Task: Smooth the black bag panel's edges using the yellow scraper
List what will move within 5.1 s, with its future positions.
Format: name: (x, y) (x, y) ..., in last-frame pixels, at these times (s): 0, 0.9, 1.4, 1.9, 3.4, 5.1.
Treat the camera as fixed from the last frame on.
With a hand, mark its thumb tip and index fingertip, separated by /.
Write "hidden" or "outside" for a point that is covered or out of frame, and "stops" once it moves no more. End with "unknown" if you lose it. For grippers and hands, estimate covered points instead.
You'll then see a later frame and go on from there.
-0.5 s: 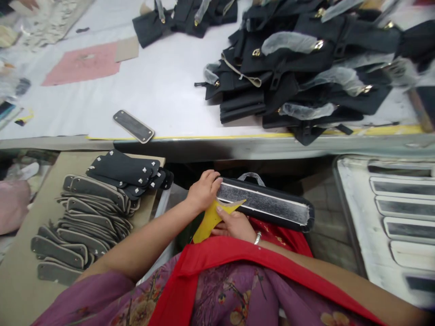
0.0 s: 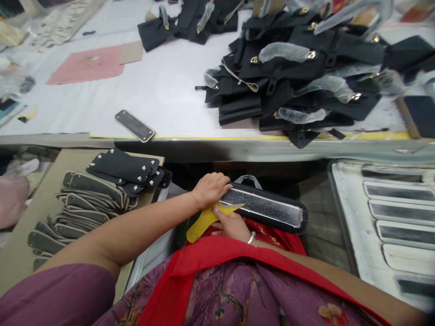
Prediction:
yellow plastic scraper: (207, 220) (243, 214) (227, 152) hidden (212, 155) (210, 162)
black bag with white-edged base panel: (264, 207) (257, 207) (235, 203) (245, 196) (245, 192) (242, 203)
left hand: (232, 186)/(230, 185) (206, 190)/(211, 181) (207, 190)/(213, 181) (207, 188)/(212, 183) (207, 190)/(210, 179) (201, 198)/(205, 185)
right hand: (212, 207)/(210, 210) (251, 205)/(246, 200) (214, 152)/(220, 149) unknown

